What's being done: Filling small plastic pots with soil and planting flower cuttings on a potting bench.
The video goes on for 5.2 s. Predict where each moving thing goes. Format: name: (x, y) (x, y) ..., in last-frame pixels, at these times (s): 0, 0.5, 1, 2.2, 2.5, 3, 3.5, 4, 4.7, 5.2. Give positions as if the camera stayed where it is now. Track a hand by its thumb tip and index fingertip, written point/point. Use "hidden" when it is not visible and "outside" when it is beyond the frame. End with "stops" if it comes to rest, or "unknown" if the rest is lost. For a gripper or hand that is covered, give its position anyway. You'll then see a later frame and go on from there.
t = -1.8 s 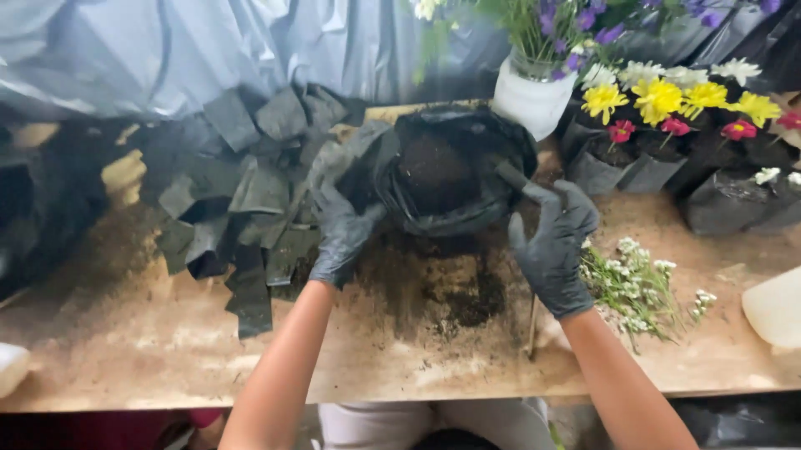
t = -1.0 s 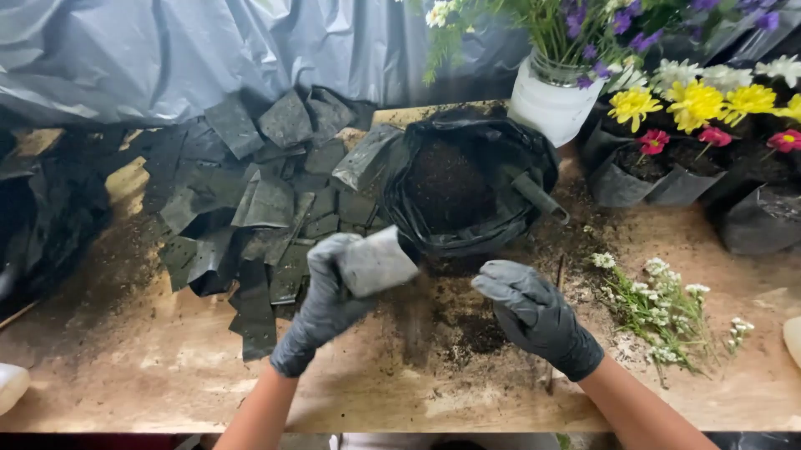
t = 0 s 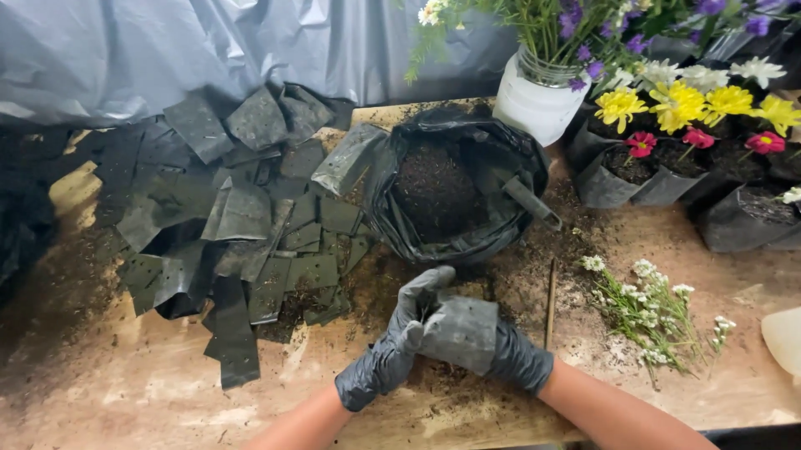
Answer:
small grey-black plastic bag pot: (459, 333) (460, 350) (458, 335) (449, 331) (446, 327) (390, 302) (389, 288) (393, 288) (385, 280) (401, 292)
metal hand trowel with dark handle: (512, 186) (512, 186) (512, 186) (512, 186) (512, 186) (503, 180) (499, 193) (488, 193) (485, 196) (532, 260)
left hand: (422, 318)/(445, 283) (430, 327)/(456, 294) (429, 331)/(451, 298) (422, 307)/(444, 294) (399, 284)/(428, 277) (368, 253)/(395, 248) (361, 237)/(392, 239) (346, 251)/(386, 239) (347, 243)/(373, 245) (364, 266)/(397, 265)
right hand: (453, 310)/(459, 277) (429, 349)/(424, 351) (417, 339)/(422, 348) (410, 327)/(424, 345) (436, 341)/(420, 331) (508, 222)/(514, 186) (514, 189)/(512, 184) (492, 187)/(495, 185) (500, 198)/(500, 190) (586, 254)/(562, 246)

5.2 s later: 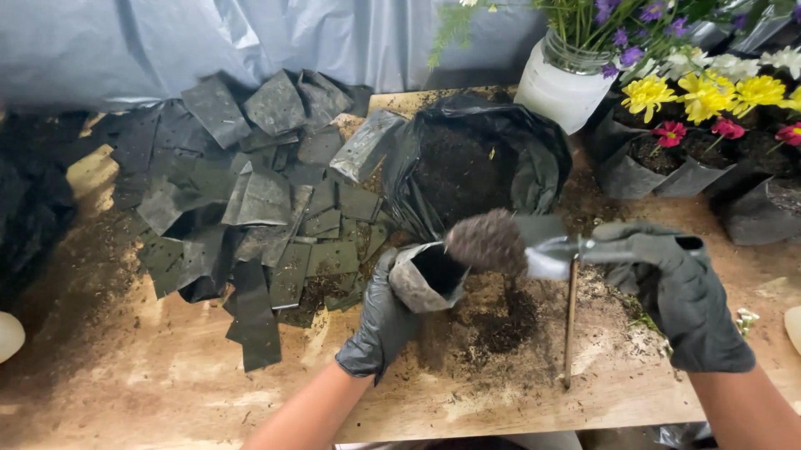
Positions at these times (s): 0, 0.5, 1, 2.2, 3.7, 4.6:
small grey-black plastic bag pot: (427, 278) (439, 281) (447, 283) (441, 287) (490, 299) (481, 308)
metal hand trowel with dark handle: (563, 247) (499, 273) (557, 210) (563, 254) (503, 174) (503, 174)
thin wooden stick: (569, 320) (569, 320) (569, 320) (569, 320) (569, 320) (497, 275)
left hand: (390, 251)/(422, 250) (412, 255)/(434, 246) (417, 266)/(444, 261) (415, 262)/(440, 262) (478, 284)/(461, 249) (460, 290)/(459, 267)
right hand: (622, 241)/(596, 233) (522, 278)/(506, 274) (606, 211)/(586, 193) (618, 239)/(598, 234) (559, 315)/(547, 288) (507, 282)/(487, 273)

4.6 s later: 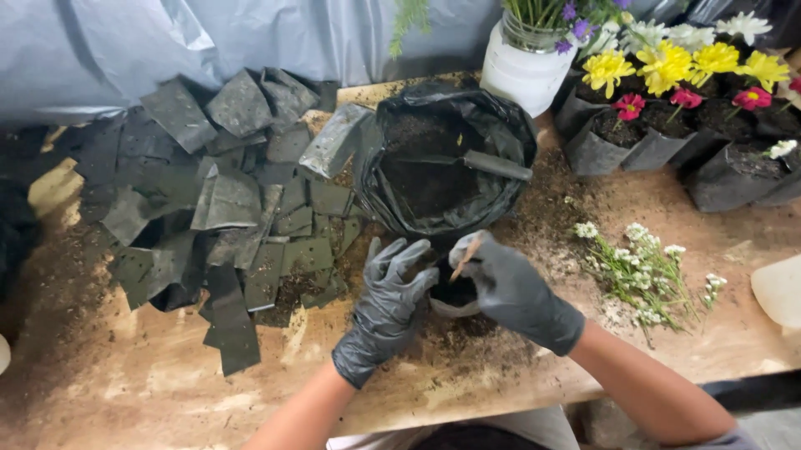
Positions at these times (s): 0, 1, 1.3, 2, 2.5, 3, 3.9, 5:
thin wooden stick: (464, 259) (475, 260) (487, 272) (490, 247) (474, 269) (476, 268) (472, 283) (477, 256)
left hand: (433, 277)/(429, 254) (421, 280)/(428, 270) (431, 303)/(438, 288) (431, 307)/(441, 291) (416, 302)/(431, 287) (425, 310)/(430, 290) (423, 306)/(433, 285) (426, 290)/(435, 271)
right hand: (475, 265)/(454, 258) (468, 267)/(460, 277) (473, 280)/(460, 277) (485, 249)/(475, 255) (462, 270)/(451, 277) (479, 270)/(471, 279) (470, 276)/(460, 279) (466, 251)/(472, 262)

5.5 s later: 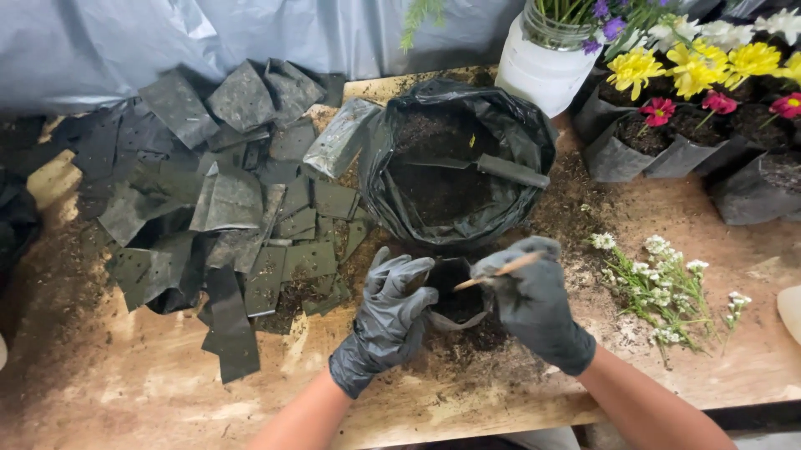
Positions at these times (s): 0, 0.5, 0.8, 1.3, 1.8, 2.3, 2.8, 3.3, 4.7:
thin wooden stick: (498, 271) (511, 275) (479, 286) (500, 288) (496, 287) (504, 279) (484, 288) (476, 294) (518, 275)
left hand: (426, 316)/(440, 298) (413, 309)/(433, 291) (412, 309)/(433, 290) (425, 301)/(435, 289) (420, 300)/(433, 284) (423, 295)/(431, 282) (422, 292)/(421, 270) (429, 286)/(419, 260) (430, 300)/(428, 270)
right hand: (473, 277)/(475, 277) (501, 276)/(492, 274) (479, 286)/(472, 294) (484, 286)/(477, 284) (479, 288)/(466, 291) (489, 283)/(476, 277) (485, 281)/(472, 275) (470, 299)/(464, 300) (504, 279)/(501, 278)

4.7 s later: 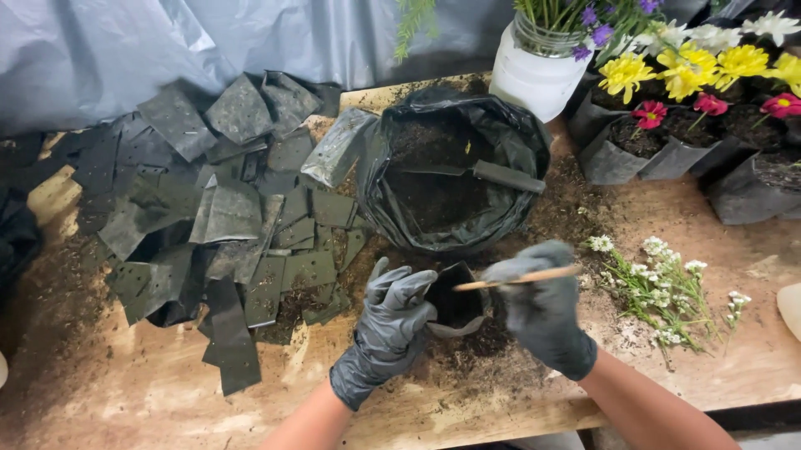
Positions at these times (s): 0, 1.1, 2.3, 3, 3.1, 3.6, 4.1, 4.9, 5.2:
metal hand trowel with dark handle: (474, 170) (474, 170) (474, 170) (481, 168) (482, 169) (505, 196) (483, 187) (536, 199) (548, 265)
thin wooden stick: (517, 278) (477, 288) (526, 312) (552, 310) stops
left hand: (431, 305)/(428, 275) (430, 297)/(421, 274) (469, 358)/(459, 291) (446, 354)/(438, 278) (447, 355)/(438, 277) (453, 357)/(440, 272) (454, 342)/(443, 276) stops
right hand: (503, 281)/(500, 281) (471, 291)/(465, 300) (571, 295)/(539, 280) (526, 175)/(503, 154) (511, 148)/(487, 150) (513, 177)/(528, 175) (494, 174)/(491, 193) (579, 177)/(563, 190) (568, 236)/(565, 235)

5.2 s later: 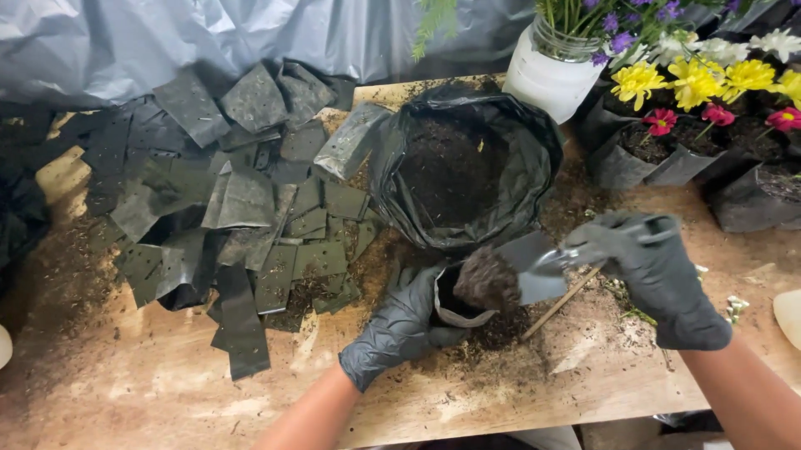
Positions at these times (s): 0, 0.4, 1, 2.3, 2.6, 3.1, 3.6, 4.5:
metal hand trowel with dark handle: (559, 260) (578, 244) (499, 179) stops
thin wooden stick: (562, 300) (562, 300) (562, 300) (507, 259) (520, 268) (498, 257) (520, 262) (517, 280)
left hand: (466, 337)/(459, 270) (465, 339)/(459, 268) (467, 345)/(458, 267) (463, 345)/(452, 270) (471, 345)/(455, 266) (450, 327)/(453, 296) (445, 310)/(451, 303) (477, 341)/(471, 302)
right hand: (581, 233)/(577, 231) (587, 223)/(589, 229) (532, 248)/(536, 215) (486, 270)/(488, 260) (502, 274)/(496, 269) (475, 270)/(475, 262) (506, 271)/(500, 266) (523, 283)/(507, 279)

